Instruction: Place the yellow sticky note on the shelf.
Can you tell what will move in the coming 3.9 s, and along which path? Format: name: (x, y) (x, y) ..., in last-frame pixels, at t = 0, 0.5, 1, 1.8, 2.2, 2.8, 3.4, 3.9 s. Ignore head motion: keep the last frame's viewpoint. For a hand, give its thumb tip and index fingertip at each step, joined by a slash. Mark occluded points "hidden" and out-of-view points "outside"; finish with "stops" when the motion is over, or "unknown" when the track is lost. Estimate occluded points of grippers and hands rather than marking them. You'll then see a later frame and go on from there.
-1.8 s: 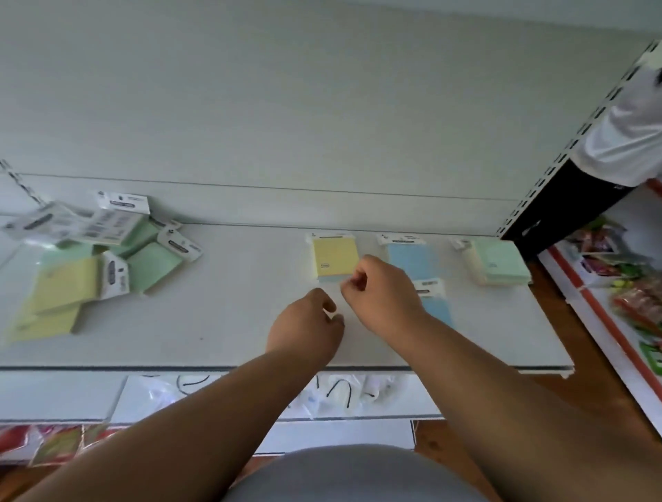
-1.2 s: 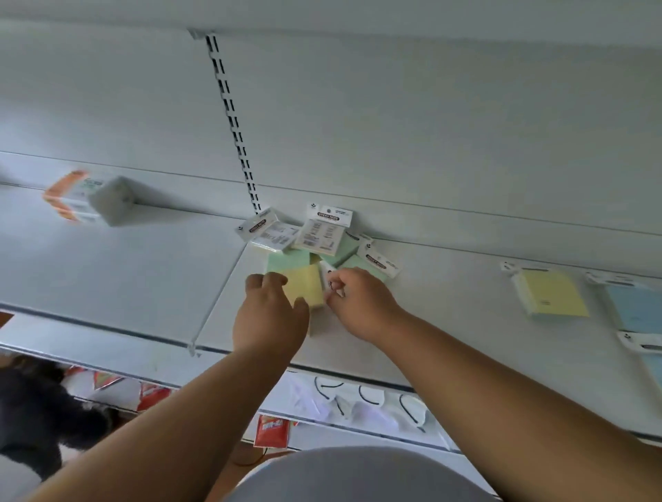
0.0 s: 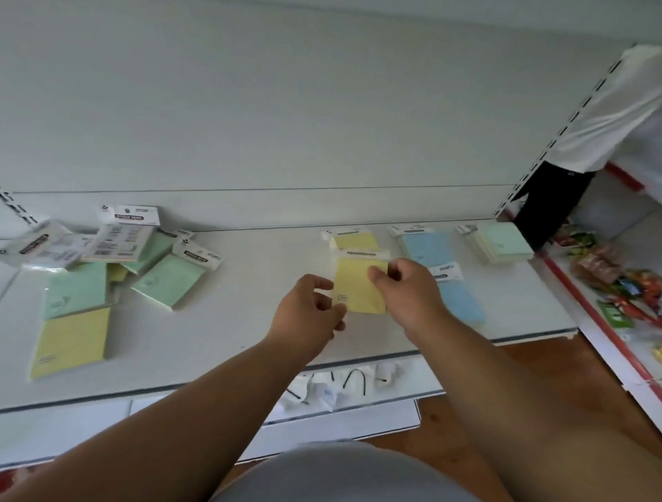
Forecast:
yellow sticky note pack: (360, 283) (356, 247) stops
yellow sticky note pack: (71, 342) (71, 342) (71, 342) (88, 336) (212, 320) (375, 313) stops
left hand: (341, 304)/(332, 288) (346, 260)/(331, 251) (276, 297)/(274, 286) (47, 355)/(46, 329) (182, 352)/(184, 317) (364, 330)/(358, 308) (243, 311)/(241, 293) (147, 305)/(149, 281)
right hand: (370, 265)/(379, 279) (365, 236)/(375, 240) (282, 254)/(290, 261) (101, 302)/(115, 318) (225, 294)/(240, 309) (378, 291)/(394, 292) (257, 288)/(271, 294) (166, 268)/(175, 277)

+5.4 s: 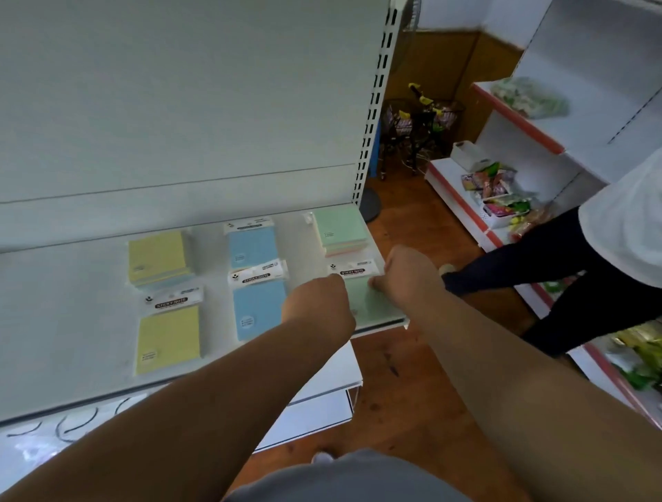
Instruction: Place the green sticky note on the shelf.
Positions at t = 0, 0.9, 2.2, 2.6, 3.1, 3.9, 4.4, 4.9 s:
green sticky note pack: (365, 297) hidden (324, 318) hidden hidden hidden hidden hidden
green sticky note pack: outside outside (204, 321) (360, 298) (353, 299) hidden hidden hidden
left hand: (339, 308)/(336, 294) outside (166, 352)/(164, 320) (340, 319)/(328, 294) (344, 311)/(327, 292) outside outside outside
right hand: (369, 277)/(386, 269) outside (226, 296)/(236, 296) (378, 274)/(385, 281) (369, 270)/(381, 264) outside outside outside

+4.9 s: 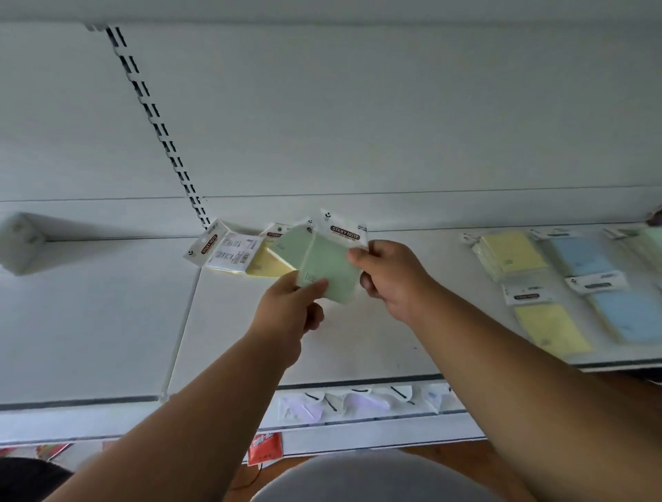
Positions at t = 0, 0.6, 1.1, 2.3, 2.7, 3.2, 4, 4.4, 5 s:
green sticky note pack: (331, 264) (589, 305) outside hidden hidden hidden outside hidden hidden
green sticky note pack: (294, 244) (294, 244) (294, 244) (294, 244) (296, 253) (324, 289) (585, 300) outside outside
left hand: (323, 285)/(322, 283) (577, 320)/(583, 316) outside (315, 298)/(308, 285) (267, 278)/(257, 263) (308, 297)/(295, 283) (542, 314)/(542, 294) outside outside
right hand: (351, 254)/(356, 264) (622, 288)/(617, 289) outside (337, 268)/(335, 261) (313, 261)/(302, 257) (338, 300)/(320, 288) (595, 290)/(605, 295) outside outside

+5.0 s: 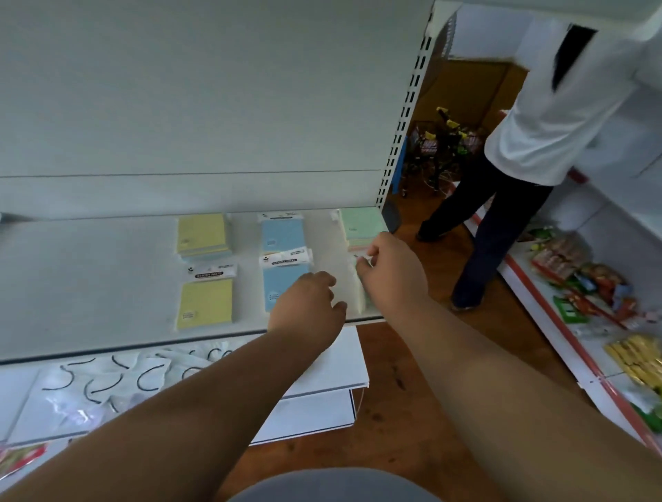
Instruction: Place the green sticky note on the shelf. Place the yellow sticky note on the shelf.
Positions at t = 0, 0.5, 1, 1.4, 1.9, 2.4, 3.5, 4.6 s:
green sticky note pack: (361, 282) (378, 281) stops
yellow sticky note pack: outside outside outside outside outside (191, 294) (133, 291) (133, 291)
yellow sticky note pack: outside outside outside outside outside outside outside (48, 278)
left hand: (341, 297)/(333, 274) (60, 290)/(63, 275) outside outside outside (175, 318)/(171, 305) outside outside
right hand: (361, 255)/(370, 252) (60, 247)/(71, 249) outside outside (21, 265)/(23, 260) (221, 282)/(239, 285) outside (42, 254)/(49, 260)

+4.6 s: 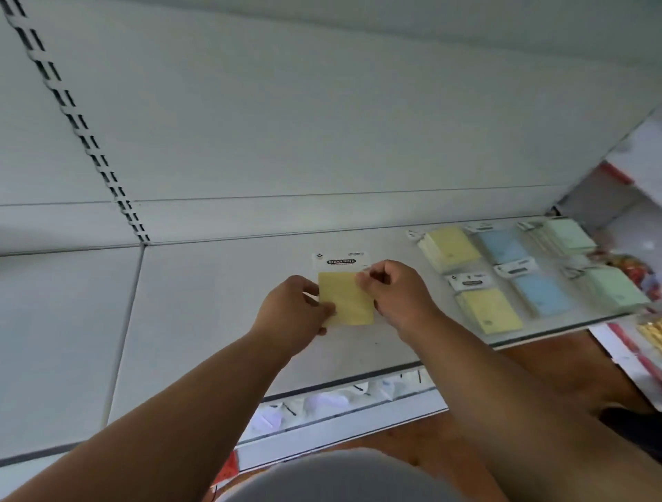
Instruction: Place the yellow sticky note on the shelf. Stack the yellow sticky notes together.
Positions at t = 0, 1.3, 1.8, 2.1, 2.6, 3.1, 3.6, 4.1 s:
yellow sticky note pack: (345, 295) (476, 304) hidden hidden hidden hidden hidden hidden
stack of yellow sticky note packs: hidden hidden (445, 245) (410, 251) (328, 280) (325, 283) (314, 284) (262, 266)
left hand: (330, 304)/(322, 296) (475, 310)/(451, 296) (438, 251)/(424, 256) (388, 247)/(385, 259) (309, 305)/(304, 266) (306, 314)/(302, 276) (287, 294)/(298, 311) (233, 269)/(239, 278)
right hand: (356, 274)/(362, 279) (507, 276)/(511, 285) (453, 249)/(458, 253) (421, 257)/(425, 257) (343, 297)/(331, 262) (344, 303)/(334, 260) (329, 281)/(323, 274) (277, 258)/(280, 271)

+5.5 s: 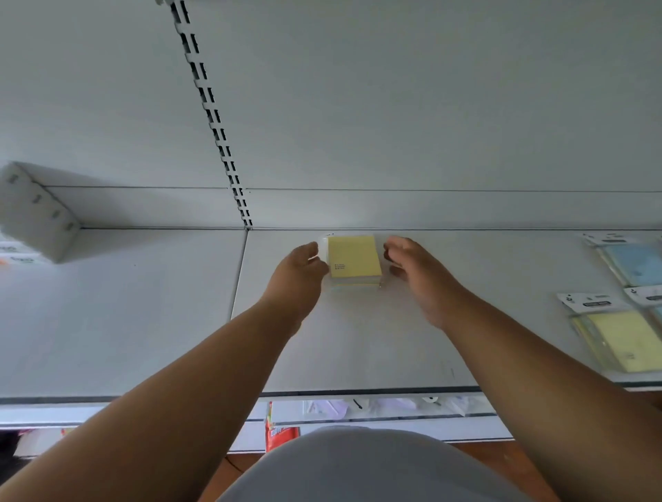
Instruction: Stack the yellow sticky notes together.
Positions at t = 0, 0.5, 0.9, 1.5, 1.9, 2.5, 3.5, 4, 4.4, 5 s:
stack of yellow sticky note packs: (624, 340) (624, 340) (624, 340) (624, 340) (624, 340) (624, 340) (624, 340) (624, 340) (614, 336) (522, 319)
left hand: (324, 265)/(338, 244) (336, 267)/(353, 246) (332, 285)/(322, 265) (330, 279)/(321, 285) (332, 278)/(321, 282) (332, 272)/(317, 284) (367, 317)/(364, 319) (544, 332)/(538, 331) (591, 331)/(560, 325) (483, 336)/(487, 314)
right hand: (381, 252)/(377, 259) (375, 240)/(364, 240) (376, 278)/(385, 269) (376, 282)/(389, 287) (377, 283)/(393, 294) (381, 278)/(396, 290) (423, 289)/(424, 295) (605, 313)/(598, 305) (611, 324)/(621, 299) (517, 323)/(518, 299)

